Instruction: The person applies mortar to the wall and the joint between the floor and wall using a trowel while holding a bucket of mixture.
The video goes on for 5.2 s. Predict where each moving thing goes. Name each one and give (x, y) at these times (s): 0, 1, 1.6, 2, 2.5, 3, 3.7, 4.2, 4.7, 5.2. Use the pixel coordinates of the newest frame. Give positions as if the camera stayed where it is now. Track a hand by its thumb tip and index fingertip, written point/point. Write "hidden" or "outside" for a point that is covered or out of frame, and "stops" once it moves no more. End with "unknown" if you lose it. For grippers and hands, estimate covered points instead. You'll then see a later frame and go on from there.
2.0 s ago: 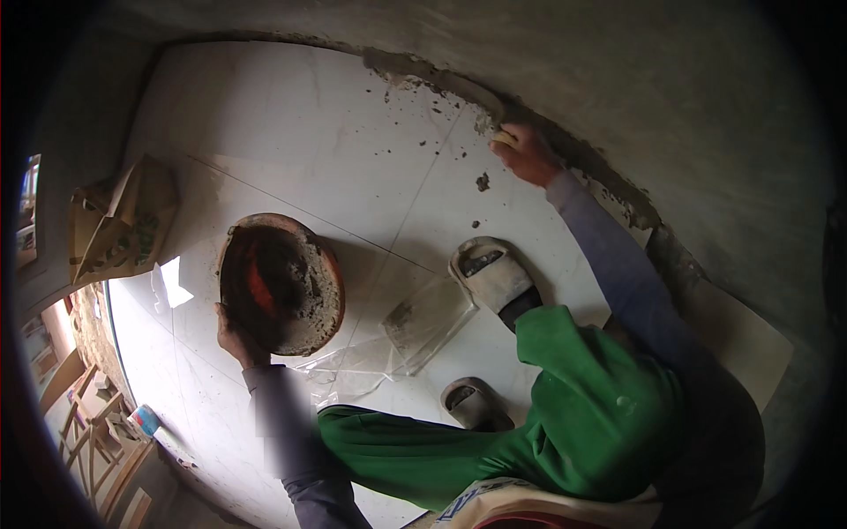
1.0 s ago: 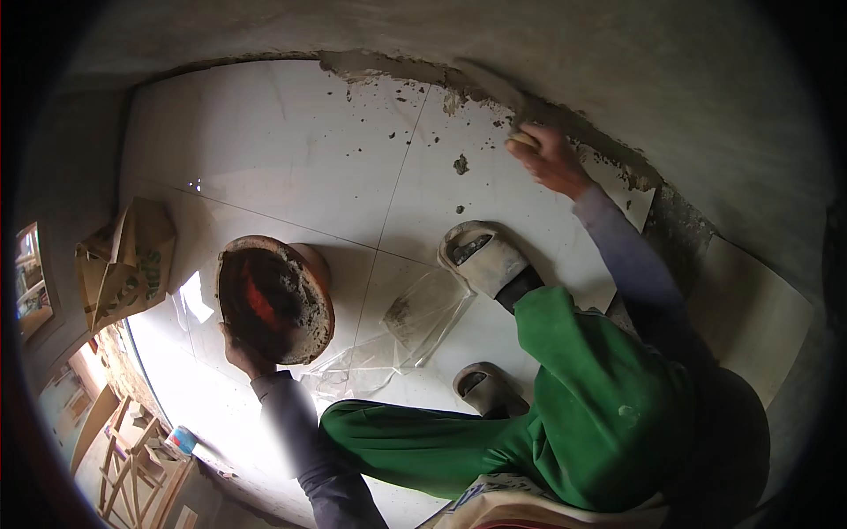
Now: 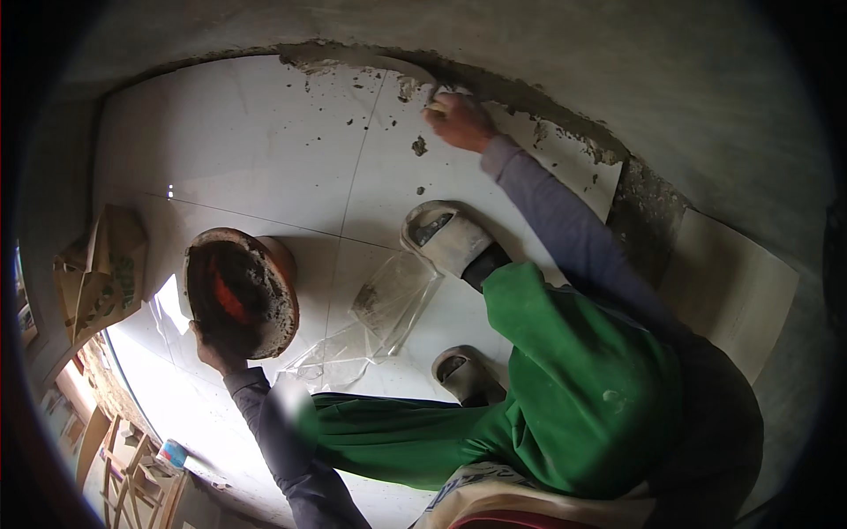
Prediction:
orange mortar bucket: (241, 294) (238, 290) (256, 262) (262, 249) (244, 290) (219, 313) (193, 271) (161, 219) (156, 204) (161, 219)
wooden-handled trowel: (416, 75) (553, 114) (331, 192) (295, 247) (240, 155) (271, 86) (285, 54) (291, 45) (214, 117) (160, 194)
left hand: (206, 314)/(205, 318) (196, 319)/(203, 316) (185, 295)/(198, 287) (186, 259)/(207, 268) (198, 344)/(212, 330) (171, 349)/(190, 348) (134, 295)/(151, 286) (108, 225)/(120, 217) (120, 176)/(133, 186) (116, 214)/(132, 213)
right hand: (432, 115)/(440, 113) (562, 145)/(572, 142) (392, 216)/(405, 206) (309, 252)/(327, 240) (260, 127)/(288, 141) (299, 114)/(300, 96) (299, 80)/(306, 69) (311, 73)/(326, 63) (218, 199)/(230, 185) (175, 194)/(193, 188)

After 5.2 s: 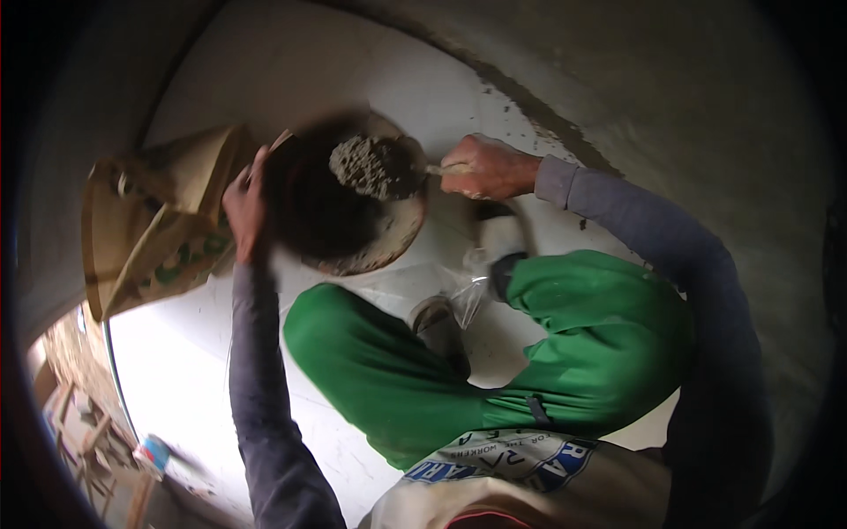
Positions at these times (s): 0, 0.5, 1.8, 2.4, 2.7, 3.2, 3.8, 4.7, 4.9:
orange mortar bucket: (344, 192) (330, 216) (329, 213) (368, 167) (337, 194) (321, 213) (316, 220) (322, 200) (322, 200)
wooden-handled trowel: (394, 168) (481, 101) (513, 90) (384, 185) (362, 178) (436, 89) (447, 51) (378, 75) (324, 68)
tan tote bag with green lettering: (161, 216) (161, 216) (161, 216) (161, 216) (161, 216) (161, 216) (161, 216) (158, 219) (144, 225)
left hand: (265, 150)/(274, 161) (243, 199)/(257, 203) (241, 183)/(257, 188) (307, 106)/(306, 135) (250, 166)/(265, 181) (233, 193)/(247, 200) (228, 198)/(243, 203) (219, 209)/(185, 198) (209, 231)/(195, 227)
right hand: (447, 187)/(470, 192) (508, 121)/(509, 132) (518, 122)/(527, 125) (413, 192)/(428, 181) (422, 182)/(438, 184) (464, 100)/(466, 117) (457, 87)/(465, 89) (393, 118)/(404, 118) (346, 105)/(353, 97)

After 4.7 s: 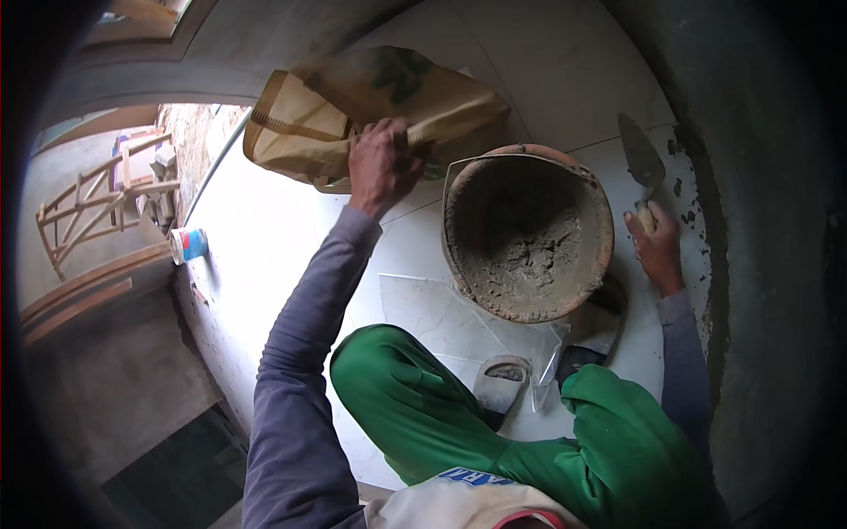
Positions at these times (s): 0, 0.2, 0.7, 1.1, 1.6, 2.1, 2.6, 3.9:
orange mortar bucket: (527, 234) (527, 234) (527, 234) (527, 234) (527, 234) (527, 234) (497, 243) (412, 164)
wooden-handled trowel: (643, 164) (607, 116) (564, 82) (585, 98) (554, 98) (650, 177) (686, 151) (548, 154)
tan tote bag with green lettering: (371, 116) (352, 116) (343, 179) (305, 256) (335, 374) (457, 340) stops
left hand: (433, 153)/(408, 115) (411, 165)/(400, 152) (362, 160)/(363, 148) (315, 264)/(321, 254) (338, 399)/(338, 397) (372, 269)/(366, 266) (419, 220)/(415, 240) (338, 151)/(354, 153)
right hand: (627, 212)/(633, 219) (603, 166)/(610, 162) (571, 126)/(580, 133) (589, 143)/(599, 150) (561, 144)/(573, 140) (641, 222)/(652, 215) (682, 221)/(684, 219) (592, 172)/(594, 196)

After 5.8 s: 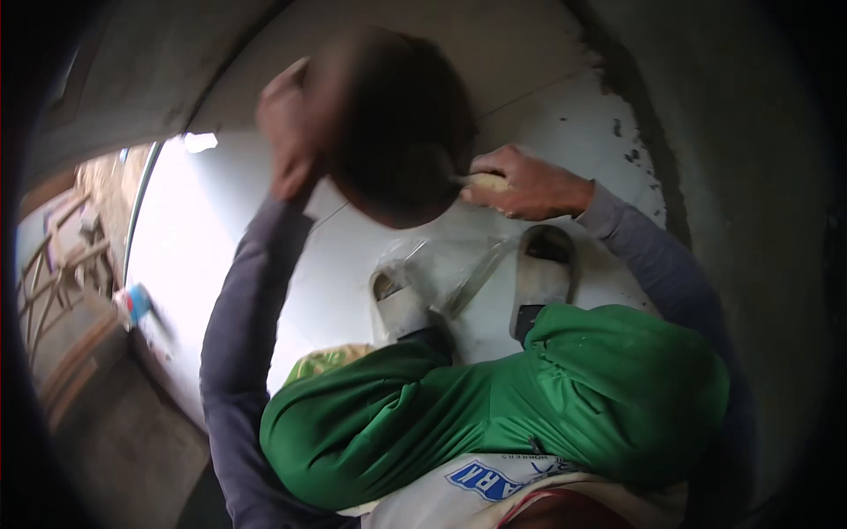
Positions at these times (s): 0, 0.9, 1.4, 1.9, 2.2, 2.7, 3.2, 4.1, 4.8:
orange mortar bucket: (393, 128) (361, 118) (343, 134) (338, 131) (337, 126) (332, 125) (355, 123) (341, 125) (389, 141)
wooden-handled trowel: (443, 169) (604, 84) (645, 120) (670, 170) (652, 159) (667, 194) (605, 65) (685, 278) (560, 166)
left hand: (338, 61)/(323, 81) (303, 47)/(304, 61) (271, 83)/(279, 87) (266, 82)/(275, 84) (263, 78)/(275, 78) (262, 83)/(268, 83) (280, 73)/(292, 72) (266, 74)/(266, 78) (336, 52)/(332, 66)
right hand: (465, 195)/(480, 188) (601, 120)/(608, 122) (637, 164)/(640, 168) (650, 210)/(652, 213) (637, 202)/(641, 204) (648, 223)/(650, 226) (587, 106)/(587, 120) (667, 308)/(664, 319) (589, 228)/(596, 222)

